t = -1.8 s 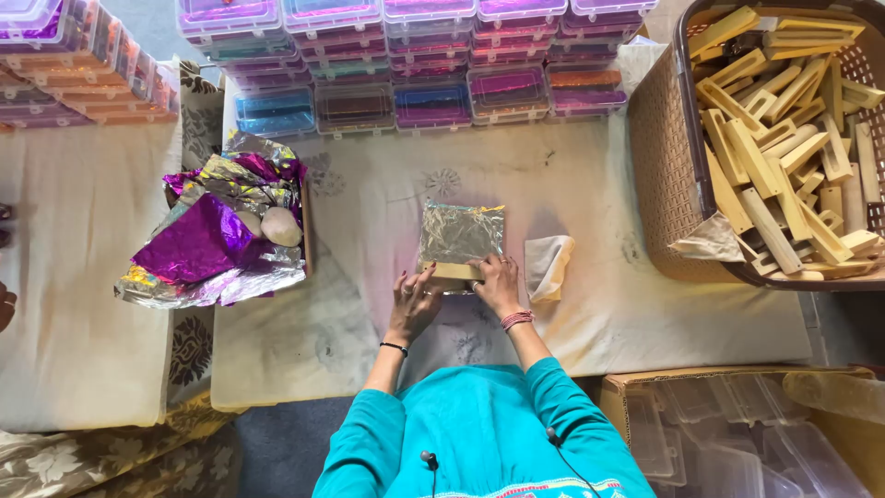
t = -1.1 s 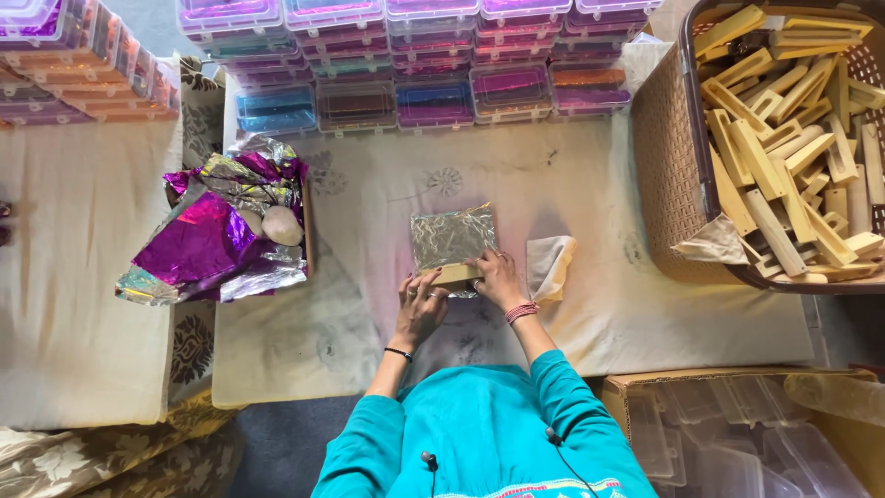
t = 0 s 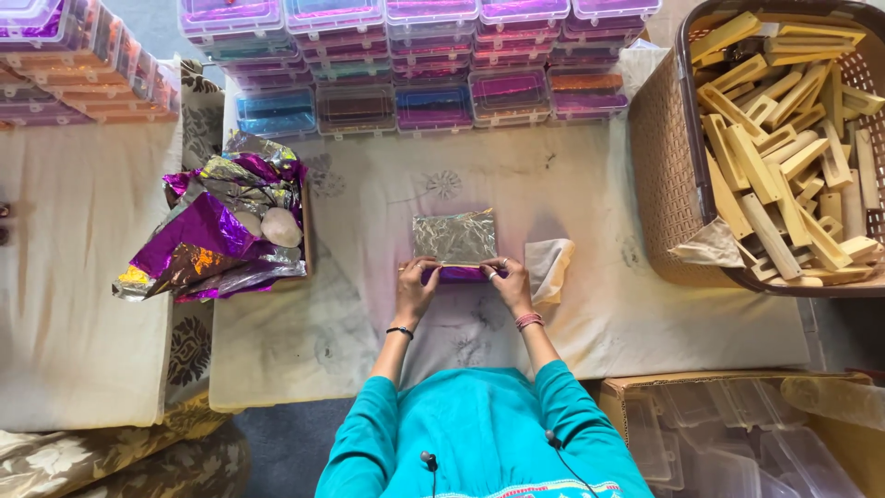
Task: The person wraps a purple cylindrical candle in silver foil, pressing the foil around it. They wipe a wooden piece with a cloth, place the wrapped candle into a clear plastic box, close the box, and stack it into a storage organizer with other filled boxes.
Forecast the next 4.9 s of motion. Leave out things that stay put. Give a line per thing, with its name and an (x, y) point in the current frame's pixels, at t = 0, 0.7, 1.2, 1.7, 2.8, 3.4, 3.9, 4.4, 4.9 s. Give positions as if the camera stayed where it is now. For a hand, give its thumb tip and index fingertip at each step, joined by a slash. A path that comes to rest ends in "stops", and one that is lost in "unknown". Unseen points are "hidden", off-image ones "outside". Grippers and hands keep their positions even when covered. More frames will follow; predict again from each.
left hand: (439, 270)/(437, 266) (433, 265)/(428, 265) (432, 265)/(427, 265) (431, 263)/(426, 264) (437, 283)/(445, 264) (439, 292)/(433, 268) (425, 290)/(419, 264) (425, 280)/(412, 264) (426, 275)/(397, 262)
right hand: (484, 266)/(484, 262) (501, 257)/(497, 246) (466, 290)/(458, 267) (468, 284)/(459, 266) (473, 288)/(460, 265) (479, 288)/(471, 266) (482, 289)/(483, 264) (480, 275)/(487, 262) (479, 265)/(488, 264)

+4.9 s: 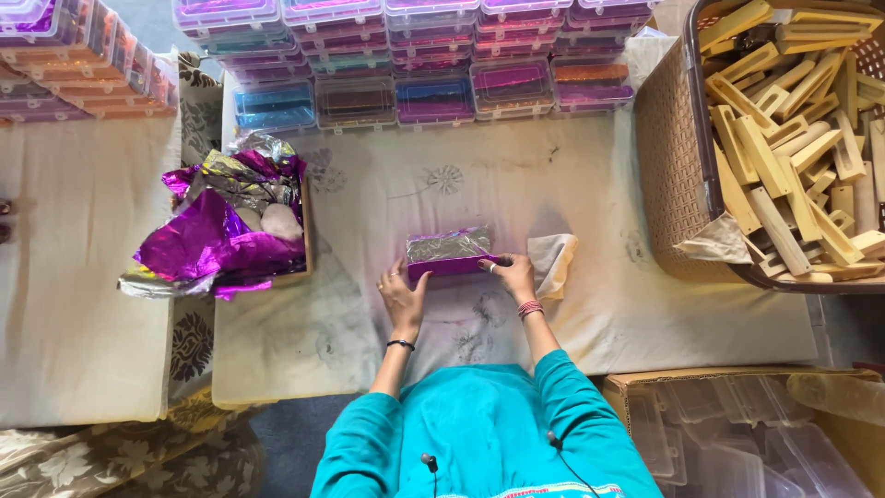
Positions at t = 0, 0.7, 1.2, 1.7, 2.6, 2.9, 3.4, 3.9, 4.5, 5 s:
purple and silver foil sheet: (451, 256) (445, 256) (449, 264) (451, 266) (458, 273) (458, 277) (461, 278) (462, 278) (373, 227) (346, 230)
left hand: (428, 273)/(399, 260) (449, 279)/(449, 262) (448, 278)/(449, 266) (445, 276)/(447, 267) (448, 277)/(451, 267) (445, 282)/(449, 276) (449, 276)/(449, 269) (444, 296)/(447, 271) (367, 253)/(360, 244) (345, 244)/(338, 246)
right hand: (481, 262)/(491, 261) (468, 247)/(470, 222) (474, 252)/(475, 243) (475, 280)/(468, 258) (483, 281)/(473, 274) (485, 285)/(475, 274) (478, 293)/(476, 267) (494, 289)/(479, 269) (501, 296)/(517, 275) (500, 296)/(518, 273)

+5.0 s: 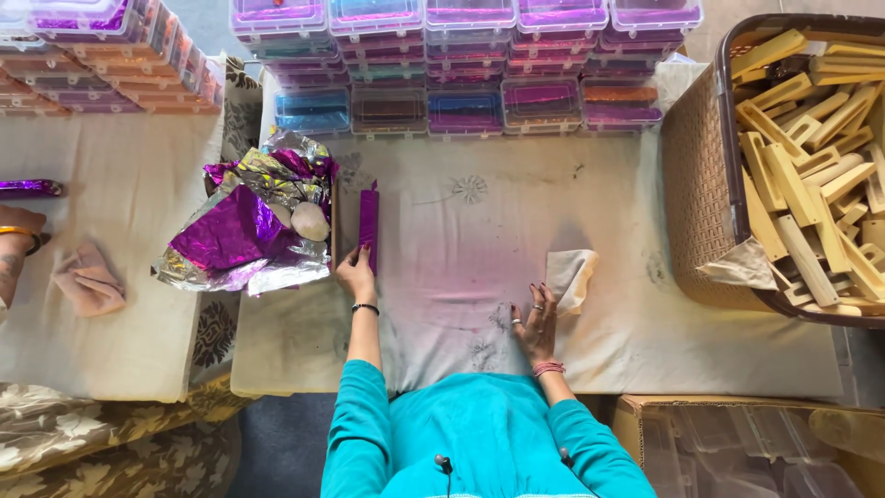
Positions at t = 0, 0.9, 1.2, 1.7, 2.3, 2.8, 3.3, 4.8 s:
slotted wooden piece: hidden hidden hidden hidden (774, 168) (495, 253) (456, 300) (484, 224)
slotted wooden piece: hidden hidden hidden hidden (785, 165) (510, 245) (524, 244) (538, 259)
small cream cloth: (568, 278) (568, 278) (568, 278) (568, 278) (568, 278) (568, 278) (568, 278) (494, 209)
left hand: (365, 244)/(359, 247) (457, 273)/(480, 278) (457, 275)/(477, 275) (460, 280)/(479, 283) (451, 277)/(474, 280) (437, 274)/(461, 268) (442, 292)/(439, 286) (482, 238)/(464, 226)
right hand: (514, 306)/(533, 285) (597, 279)/(608, 265) (824, 235)/(841, 228) (778, 198)/(821, 185) (769, 189)/(787, 169) (523, 280)/(523, 262) (533, 260)/(537, 245) (502, 225)/(494, 225)

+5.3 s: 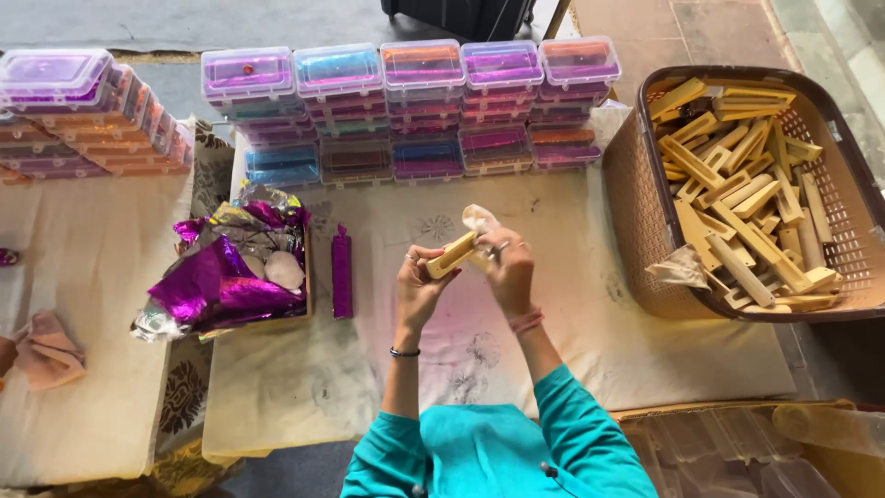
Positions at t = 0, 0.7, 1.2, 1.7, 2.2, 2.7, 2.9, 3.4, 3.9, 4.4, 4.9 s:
slotted wooden piece: (456, 253) (453, 250) (452, 253) (453, 260) (457, 248) (469, 247) (456, 246) (434, 247) (431, 245) (433, 230) (449, 233)
small cream cloth: (481, 230) (480, 227) (462, 237) (471, 242) (480, 229) (453, 235) (479, 229) (472, 263) (443, 287) (441, 252) (449, 251)
left hand: (456, 267)/(442, 251) (450, 267)/(434, 251) (451, 269)/(436, 255) (453, 272)/(435, 257) (447, 259)/(437, 242) (443, 261)/(437, 247) (439, 258)/(435, 246) (413, 251)/(408, 236) (420, 254)/(440, 241) (428, 256)/(445, 237) (437, 267)/(447, 249)
right hand: (490, 249)/(479, 240) (487, 244)/(478, 237) (473, 263)/(460, 251) (475, 264)/(467, 254) (492, 246)/(487, 224) (457, 257)/(448, 237) (483, 236)/(481, 227) (483, 242)/(479, 235) (441, 280)/(427, 251) (437, 274)/(427, 244) (450, 265)/(447, 227)

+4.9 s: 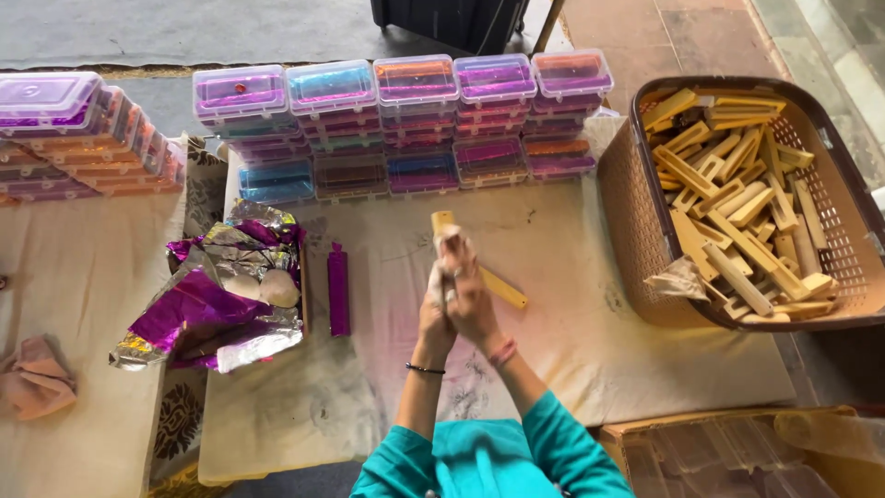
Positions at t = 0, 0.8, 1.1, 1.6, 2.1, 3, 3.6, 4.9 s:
slotted wooden piece: (447, 246) (468, 286) (476, 267) (476, 271) (484, 281) (469, 258) (459, 258) (449, 271)
small cream cloth: (447, 266) (477, 238) (489, 249) (489, 249) (514, 250) (483, 270) (460, 291) (474, 250)
left hand: (435, 281)/(445, 262) (457, 283)/(475, 275) (465, 275)/(468, 290) (473, 285)/(478, 304) (492, 295)/(469, 264) (465, 287)/(448, 253) (437, 269)/(456, 283) (423, 265)/(452, 295)
right hand: (448, 279)/(445, 241) (491, 213)/(483, 209) (503, 228)/(482, 232) (512, 225)/(486, 235) (529, 229)/(502, 235) (478, 281)/(475, 270) (463, 306)/(453, 286) (473, 269)/(461, 247)

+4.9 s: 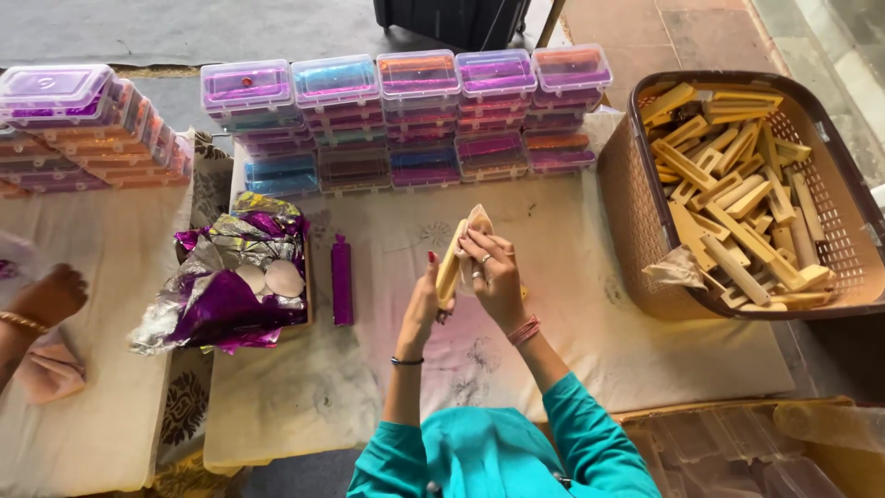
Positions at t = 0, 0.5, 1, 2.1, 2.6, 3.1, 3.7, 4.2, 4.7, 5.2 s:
slotted wooden piece: (451, 263) (451, 261) (457, 260) (476, 282) (466, 259) (480, 276) (457, 263) (467, 264) (430, 249) (441, 250)
small cream cloth: (476, 241) (458, 246) (447, 276) (492, 257) (480, 260) (493, 247) (460, 247) (475, 231) (432, 264) (443, 252)
left hand: (425, 256)/(454, 287) (427, 259)/(464, 274) (423, 263)/(444, 300) (468, 275)/(474, 289) (456, 273)/(458, 273) (472, 283)/(474, 272) (454, 272)/(456, 249) (468, 270)/(467, 256) (417, 263)/(441, 254) (438, 266)/(444, 238)
right hand: (474, 259)/(463, 237) (462, 278)/(448, 265) (443, 302)/(428, 283) (518, 229)/(486, 236) (482, 244)/(469, 232) (508, 239)/(514, 219) (466, 263)/(470, 228) (473, 246)/(482, 218) (447, 289)/(442, 269) (460, 262)/(454, 251)

